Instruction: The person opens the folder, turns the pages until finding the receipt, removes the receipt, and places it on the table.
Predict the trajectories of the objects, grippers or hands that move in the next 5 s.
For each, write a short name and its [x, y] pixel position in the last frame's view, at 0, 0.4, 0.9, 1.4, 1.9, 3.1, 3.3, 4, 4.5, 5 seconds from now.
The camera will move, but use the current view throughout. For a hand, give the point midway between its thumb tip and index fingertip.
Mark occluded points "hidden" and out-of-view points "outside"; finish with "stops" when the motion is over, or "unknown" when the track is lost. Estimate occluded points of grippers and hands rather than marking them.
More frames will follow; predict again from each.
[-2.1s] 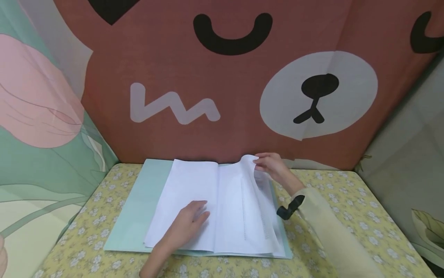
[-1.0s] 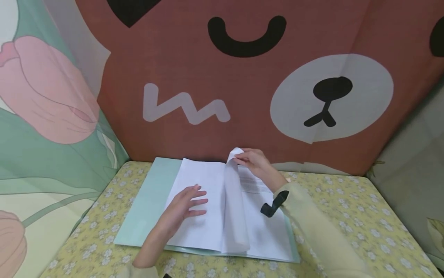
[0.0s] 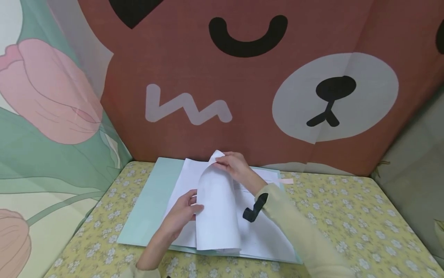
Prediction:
white printed page: [216, 204] [211, 201] [205, 202] [201, 206] stops
left hand: [203, 198] [195, 197] [185, 195] [180, 204] [180, 208] [220, 220] [220, 220] unknown
right hand: [220, 156] [240, 151] [270, 160] [284, 168] [276, 174] [273, 179] [273, 179] [269, 170] [276, 171] [278, 166]

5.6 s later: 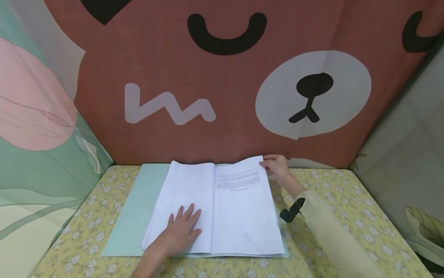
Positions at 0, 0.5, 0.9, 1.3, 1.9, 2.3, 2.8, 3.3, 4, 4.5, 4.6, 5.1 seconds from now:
white printed page: [244, 205] [242, 204] [241, 204] [239, 202] [227, 202] [215, 201] [199, 202] [190, 206] [186, 209] stops
left hand: [202, 221] [190, 211] [190, 208] [196, 205] [201, 195] [195, 192] [185, 200] [173, 210] [160, 219] [210, 217] [214, 218] [210, 219]
right hand: [263, 160] [254, 159] [249, 158] [243, 154] [221, 153] [211, 152] [208, 151] [239, 158] [259, 175] stops

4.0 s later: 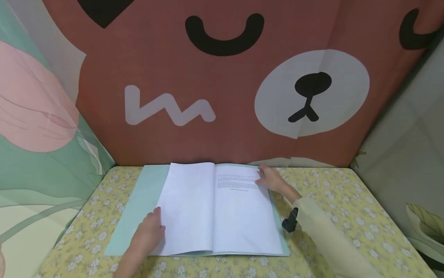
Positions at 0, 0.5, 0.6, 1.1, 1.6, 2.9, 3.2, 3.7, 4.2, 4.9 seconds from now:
left hand: [162, 219] [210, 216] [214, 217] [210, 218] unknown
right hand: [259, 174] [258, 175] [258, 175] [258, 175] [258, 177] [261, 168] [260, 167] [260, 167] [264, 162] [260, 162]

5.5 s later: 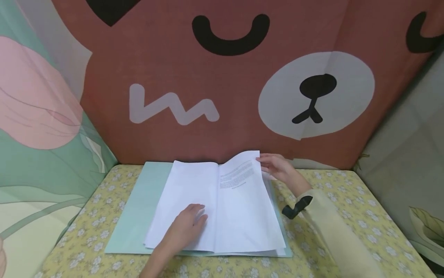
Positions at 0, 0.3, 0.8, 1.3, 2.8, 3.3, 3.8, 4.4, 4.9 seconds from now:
white printed page: [246, 203] [246, 202] [244, 201] [234, 200] [204, 205] [196, 203] [190, 204] [189, 207] [188, 203]
left hand: [208, 212] [205, 207] [208, 199] [210, 196] [191, 199] [176, 201] [169, 203] [166, 206] [205, 212]
right hand: [258, 157] [254, 155] [250, 154] [241, 152] [205, 160] [233, 167] [250, 177] [243, 183] [239, 184]

